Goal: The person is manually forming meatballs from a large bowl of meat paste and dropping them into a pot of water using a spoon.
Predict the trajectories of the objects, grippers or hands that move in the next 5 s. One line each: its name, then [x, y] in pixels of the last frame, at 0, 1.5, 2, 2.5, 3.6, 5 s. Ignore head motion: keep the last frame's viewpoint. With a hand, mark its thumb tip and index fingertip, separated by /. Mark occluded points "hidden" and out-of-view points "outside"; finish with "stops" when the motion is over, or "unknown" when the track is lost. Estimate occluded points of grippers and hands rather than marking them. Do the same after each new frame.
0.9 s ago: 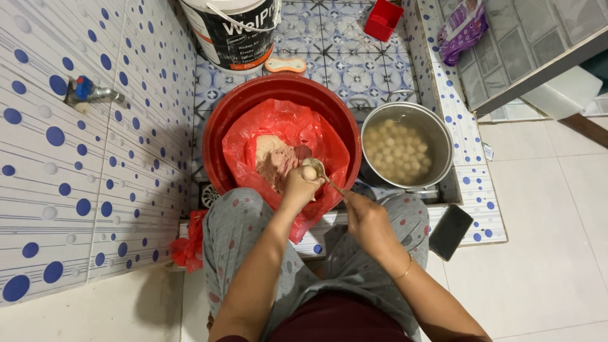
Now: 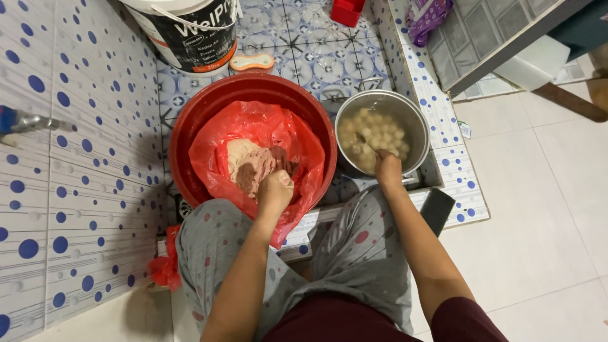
gold metal spoon: [369, 145] [287, 206] [285, 206] [331, 170] [348, 158] [347, 156]
pale pink meat paste: [250, 163] [249, 168] [259, 170] [252, 168] [255, 170] [261, 157]
left hand: [292, 184]/[290, 185] [257, 158]/[269, 169] [245, 162]/[271, 166] [270, 163]/[272, 165] [242, 159]/[239, 150] [247, 136]/[265, 139]
right hand: [379, 152]/[375, 149] [308, 231]/[297, 220] [322, 231]/[309, 223] [355, 193]/[348, 185] [363, 180]/[359, 172] [361, 177]/[357, 170]

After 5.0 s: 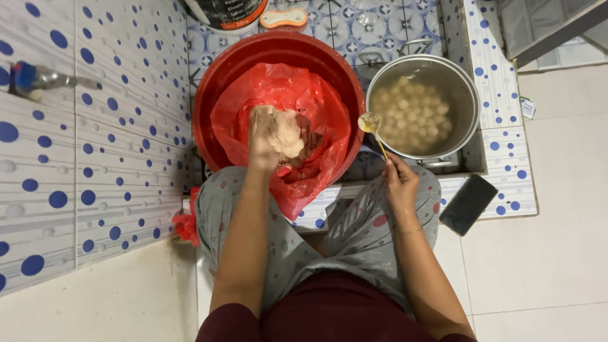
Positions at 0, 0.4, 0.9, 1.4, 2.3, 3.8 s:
left hand: [260, 110]/[282, 114] [293, 119]/[289, 111] [316, 127]/[299, 122] [310, 125]/[303, 117] [299, 119]/[298, 120] [310, 128]/[296, 131]

